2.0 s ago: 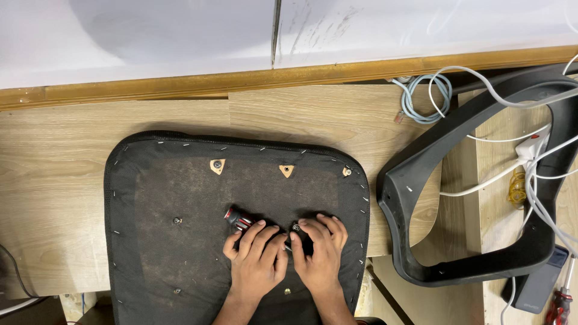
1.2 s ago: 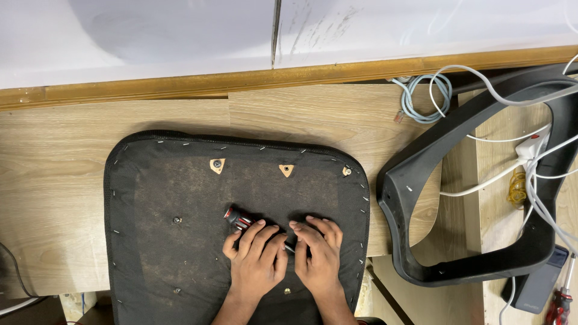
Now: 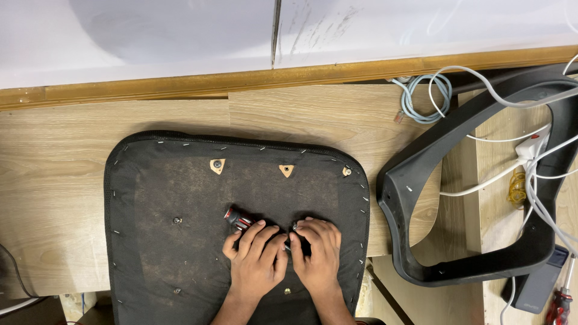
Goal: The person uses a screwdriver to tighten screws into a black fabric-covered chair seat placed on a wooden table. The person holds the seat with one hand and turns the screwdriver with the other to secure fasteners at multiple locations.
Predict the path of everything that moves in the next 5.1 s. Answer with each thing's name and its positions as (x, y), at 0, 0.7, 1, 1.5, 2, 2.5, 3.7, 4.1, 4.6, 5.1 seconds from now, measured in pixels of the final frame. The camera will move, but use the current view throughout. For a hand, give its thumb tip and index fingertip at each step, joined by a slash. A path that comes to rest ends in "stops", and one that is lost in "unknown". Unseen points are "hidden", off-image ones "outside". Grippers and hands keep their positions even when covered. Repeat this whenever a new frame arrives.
right hand: (292, 234)/(299, 228) (296, 235)/(297, 229) (291, 238)/(296, 226) (293, 245)/(288, 234) (293, 239)/(293, 226) (293, 242)/(291, 233) (297, 238)/(303, 225) (291, 242)/(291, 228) stops

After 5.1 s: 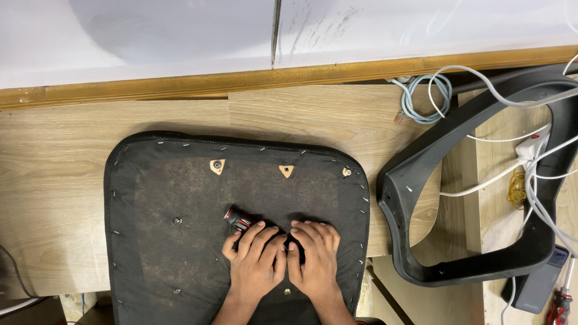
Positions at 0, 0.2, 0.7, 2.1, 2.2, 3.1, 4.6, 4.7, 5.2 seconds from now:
right hand: (292, 244)/(294, 230) (295, 241)/(299, 229) (293, 246)/(288, 229) (296, 245)/(300, 232) (295, 243)/(293, 229) (293, 243)/(292, 229) (288, 231)/(301, 224) (289, 231)/(298, 226) (295, 236)/(300, 228)

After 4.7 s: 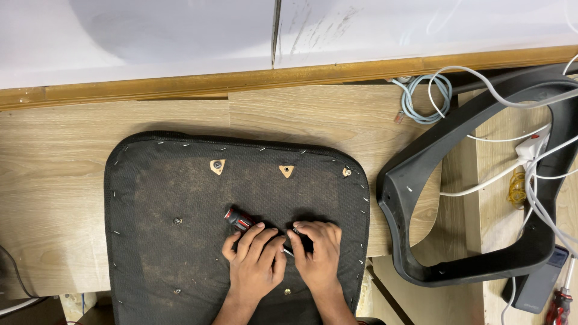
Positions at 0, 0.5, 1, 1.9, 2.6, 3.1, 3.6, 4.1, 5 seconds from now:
red and black screwdriver: (244, 225) (244, 225) (244, 225) (221, 210) (222, 221) (222, 225) (223, 226) (223, 226) (219, 219)
left hand: (281, 245)/(280, 238) (280, 246)/(280, 238) (280, 246)/(279, 239) (255, 240)/(262, 220) (249, 255)/(260, 237) (249, 260)/(258, 241) (249, 261)/(259, 245) (250, 260)/(259, 248) (250, 252)/(253, 241)
right hand: (289, 231)/(298, 226) (295, 235)/(300, 228) (289, 231)/(299, 226) (268, 225)/(270, 219) (265, 243)/(266, 242) (267, 249)/(267, 248) (267, 252)/(266, 249) (267, 251)/(264, 249) (258, 234)/(260, 228)

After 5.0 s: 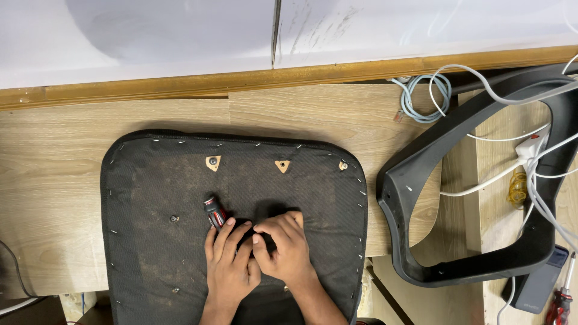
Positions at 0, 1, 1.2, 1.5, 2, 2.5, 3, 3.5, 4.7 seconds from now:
left hand: (249, 252)/(252, 241) (254, 242)/(256, 229) stops
right hand: (256, 234)/(258, 228) (269, 217)/(267, 213) (280, 214)/(284, 209) (282, 217)/(292, 210) (286, 217)/(297, 208) (280, 221)/(298, 208) (280, 215)/(292, 206) (281, 221)/(289, 212) (289, 225)/(288, 221)

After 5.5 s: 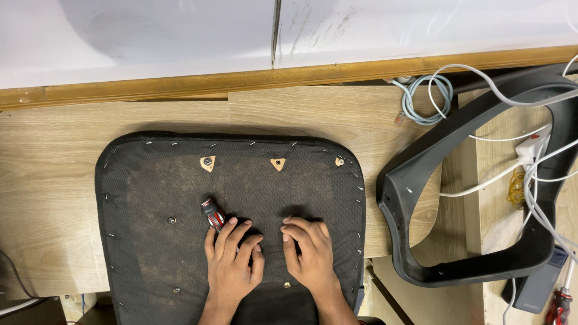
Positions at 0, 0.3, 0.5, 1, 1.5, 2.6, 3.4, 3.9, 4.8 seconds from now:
black fabric-covered chair seat: (231, 230) (231, 230) (231, 230) (231, 230) (231, 230) (227, 224) (226, 219) stops
red and black screwdriver: (217, 220) (217, 220) (217, 220) (218, 222) (218, 229) (206, 223) (198, 207) stops
small metal screw: hidden (291, 219) (291, 220) (291, 221) (291, 222) hidden (287, 202) (286, 203) hidden
left hand: (257, 245)/(258, 237) (257, 246)/(258, 238) (257, 246)/(258, 238) (258, 247)/(258, 240) (254, 255)/(256, 247) (252, 246)/(249, 223) (247, 227)/(242, 210) stops
right hand: (285, 233)/(285, 228) (287, 234)/(288, 232) (287, 234)/(287, 229) (290, 234)/(289, 229) (285, 225)/(293, 220) (284, 212)/(284, 211) (277, 202)/(289, 194) (276, 203)/(285, 196) (279, 207)/(282, 199)

